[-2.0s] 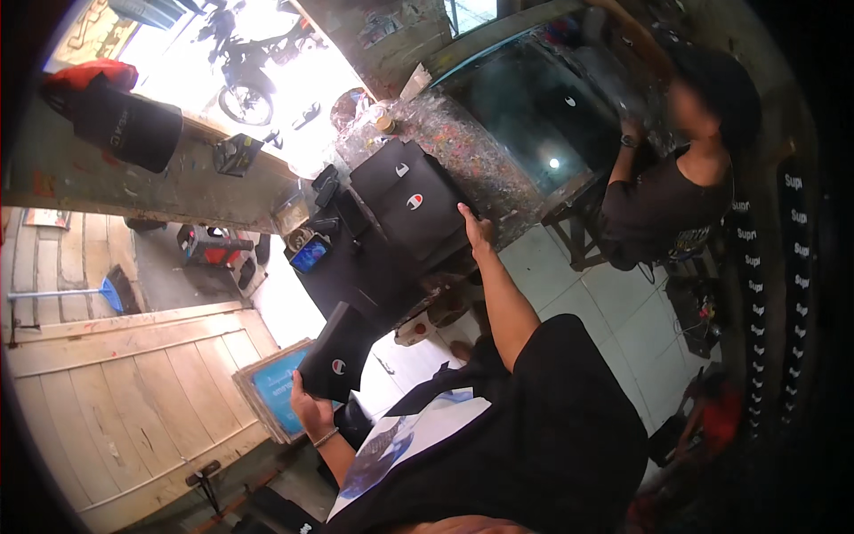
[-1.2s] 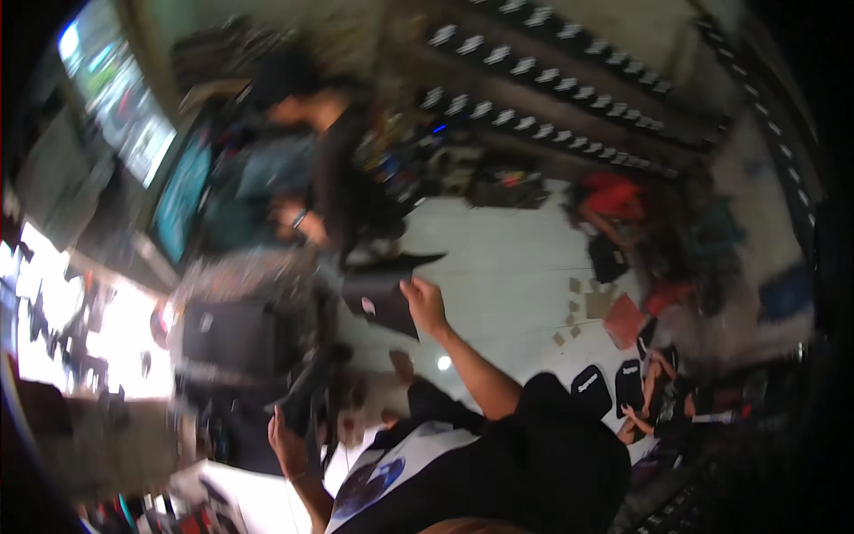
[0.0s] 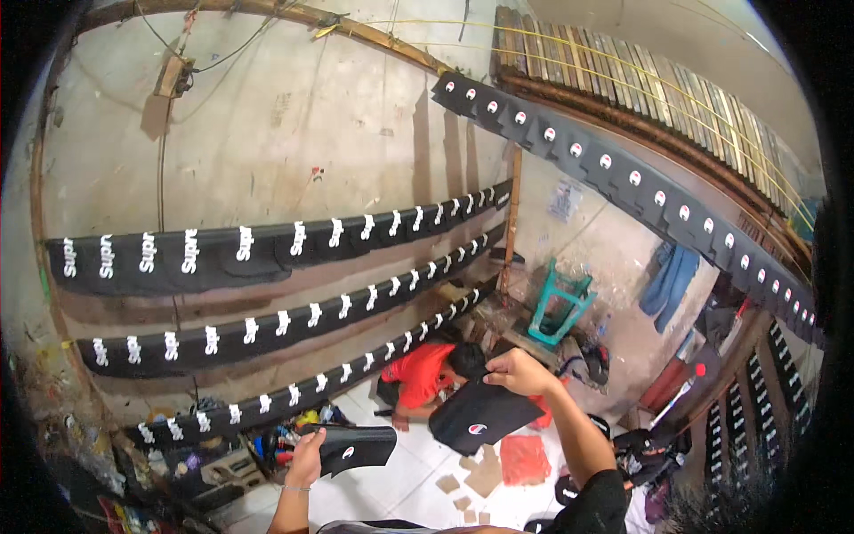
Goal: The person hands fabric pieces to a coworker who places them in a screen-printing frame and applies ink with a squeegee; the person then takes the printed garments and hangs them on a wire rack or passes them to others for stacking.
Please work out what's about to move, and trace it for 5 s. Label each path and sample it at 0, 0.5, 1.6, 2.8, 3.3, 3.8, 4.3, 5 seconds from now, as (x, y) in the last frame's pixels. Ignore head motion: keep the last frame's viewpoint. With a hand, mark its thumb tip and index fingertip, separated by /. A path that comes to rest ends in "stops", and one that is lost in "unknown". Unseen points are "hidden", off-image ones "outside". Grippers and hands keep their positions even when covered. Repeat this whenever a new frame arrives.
black fabric piece with logo: (483, 415) (425, 112) (401, 73) (401, 73) (401, 73) hidden hidden hidden
black fabric piece with logo: (355, 449) (359, 326) (349, 298) (421, 46) (439, 63) hidden hidden hidden
left hand: (320, 431)/(332, 435) (328, 317)/(334, 324) (323, 315)/(323, 296) (312, 308)/(325, 310) (322, 302)/(332, 304) (295, 349)/(301, 346) outside outside
right hand: (488, 376)/(500, 373) (446, 77)/(444, 78) (423, 100)/(424, 98) (451, 40)/(452, 40) (467, 47)/(472, 48) unknown

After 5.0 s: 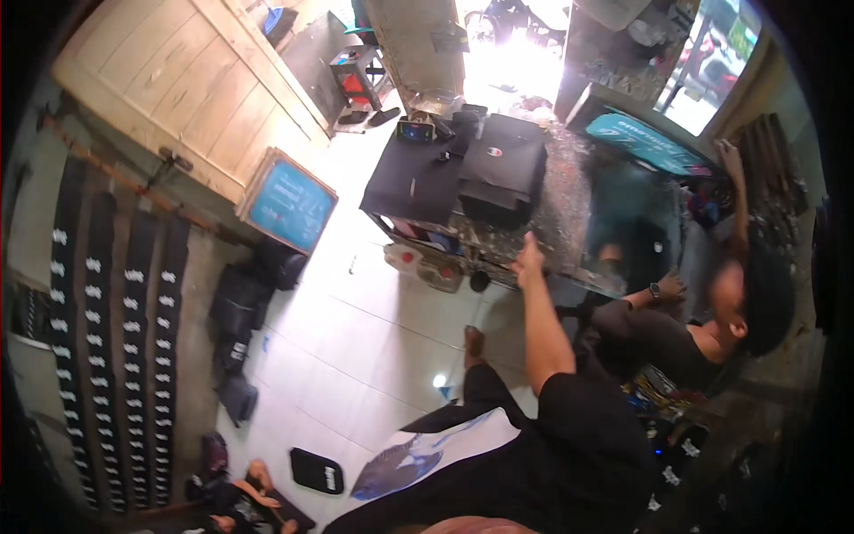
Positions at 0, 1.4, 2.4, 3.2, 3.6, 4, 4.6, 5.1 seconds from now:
black fabric piece with logo: (499, 171) (467, 223) (359, 188) (380, 193) (373, 188) (375, 192) stops
left hand: (383, 456)/(386, 460) (423, 166)/(434, 182) (331, 166)/(341, 171) (348, 160)/(358, 166) (340, 161)/(349, 167) (343, 162)/(352, 168) stops
right hand: (523, 235)/(518, 246) (492, 214)/(488, 212) (454, 338)/(453, 343) (459, 327)/(457, 330) (459, 315)/(457, 318) (457, 319)/(455, 321) (463, 311)/(464, 314) (510, 262)/(507, 261)

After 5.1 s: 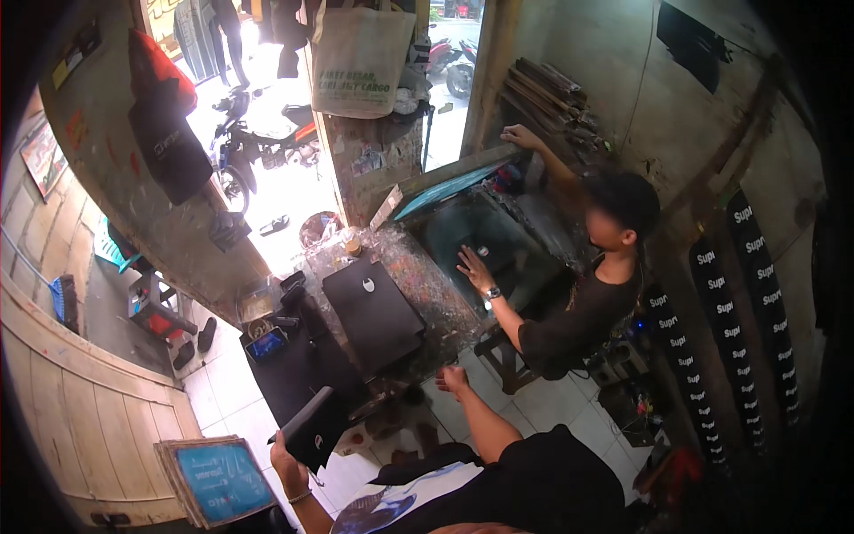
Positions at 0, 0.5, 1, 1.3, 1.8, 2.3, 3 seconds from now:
black fabric piece with logo: (314, 430) (323, 443) (320, 439) (320, 414) (485, 403) (630, 472) (716, 435)
black fabric piece with logo: (486, 254) (486, 254) (400, 312) (430, 320) (624, 459) outside hidden
left hand: (276, 435)/(287, 432) (282, 451)/(293, 448) (279, 451)/(291, 446) (302, 432)/(293, 420) (455, 404)/(471, 394) (650, 454)/(642, 461) (726, 420)/(721, 425)
right hand: (442, 369)/(438, 371) (435, 357)/(431, 357) (431, 348)/(430, 343) (428, 333)/(429, 343) (607, 464)/(610, 460) outside unknown

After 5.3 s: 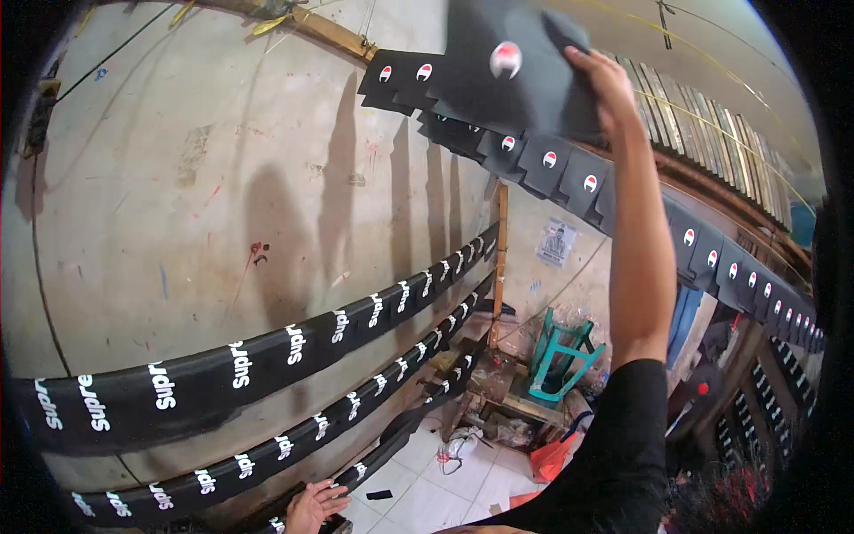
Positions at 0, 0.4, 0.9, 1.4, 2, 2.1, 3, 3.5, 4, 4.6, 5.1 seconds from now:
black fabric piece with logo: (518, 69) (542, 99) (545, 116) hidden hidden hidden hidden hidden hidden hidden hidden
left hand: (318, 486)/(332, 477) (355, 505)/(355, 474) outside/(344, 530) unknown
right hand: (573, 54)/(565, 56) (582, 81)/(581, 85) (573, 216)/(569, 204) outside unknown

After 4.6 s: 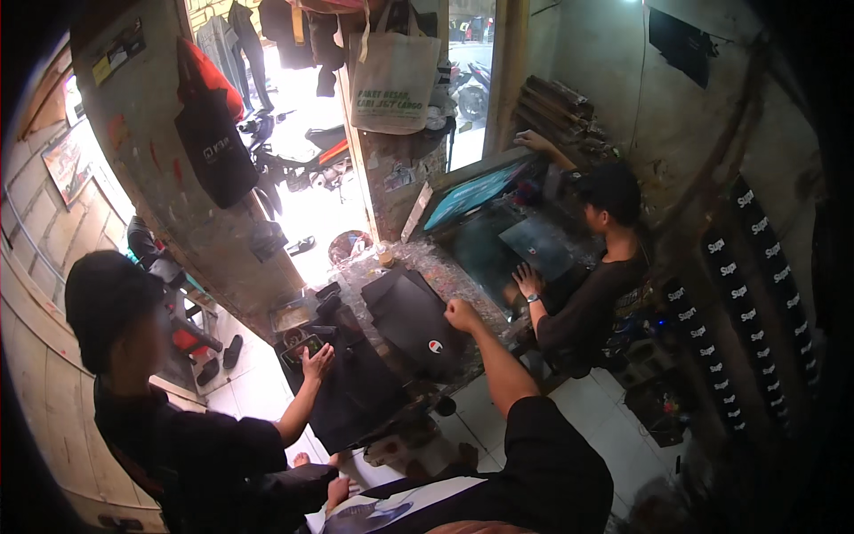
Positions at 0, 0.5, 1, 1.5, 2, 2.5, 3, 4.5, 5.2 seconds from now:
black fabric piece with logo: (424, 330) (451, 396) (426, 405) (395, 409) (395, 411) (392, 410) (388, 414) (387, 417) (374, 411)
black fabric piece with logo: (538, 247) (538, 247) (538, 247) (538, 247) (538, 247) (538, 247) (538, 247) (538, 247) (422, 336)
left hand: (348, 463)/(351, 465) (399, 369)/(432, 374) (396, 402)/(402, 382) (362, 423)/(357, 407) (356, 415)/(368, 395) (349, 424)/(359, 398) (347, 426)/(352, 400) (353, 433)/(353, 410) (344, 407)/(347, 399)
right hand: (446, 312)/(451, 313) (490, 374)/(494, 369) (478, 402)/(468, 401) (429, 396)/(422, 393) (493, 446)/(494, 453) (487, 462)/(487, 466) (458, 469)/(469, 467) (485, 369)/(482, 374) (448, 333)/(459, 339)

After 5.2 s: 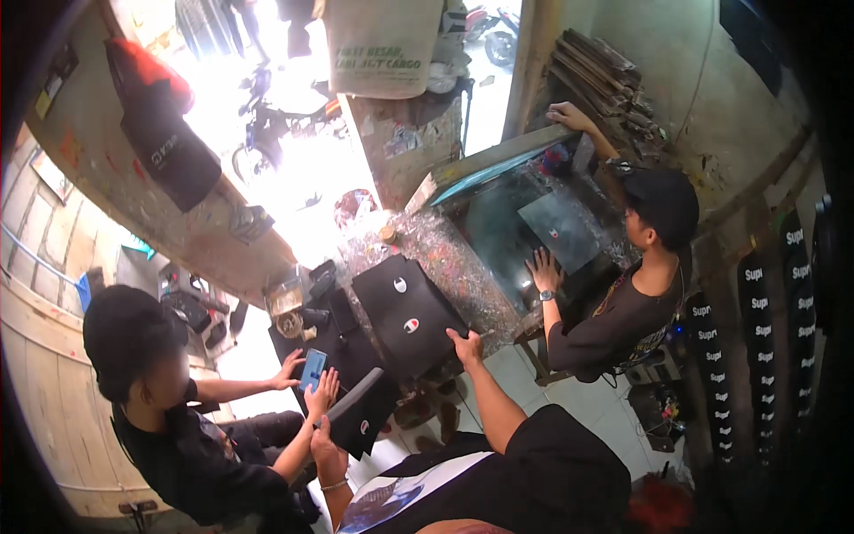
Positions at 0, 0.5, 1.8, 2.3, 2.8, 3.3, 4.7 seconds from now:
black fabric piece with logo: (362, 411) (385, 381) (668, 515) (714, 476) (742, 465) (742, 477) hidden
black fabric piece with logo: (419, 334) (480, 339) outside hidden hidden hidden hidden
left hand: (325, 419)/(330, 408) (348, 406)/(356, 379) (685, 492)/(677, 498) (723, 458)/(717, 462) (748, 449)/(742, 455) (754, 456)/(748, 459) (743, 454)/(735, 464)
right hand: (449, 330)/(462, 334) (512, 330)/(513, 336) outside unknown

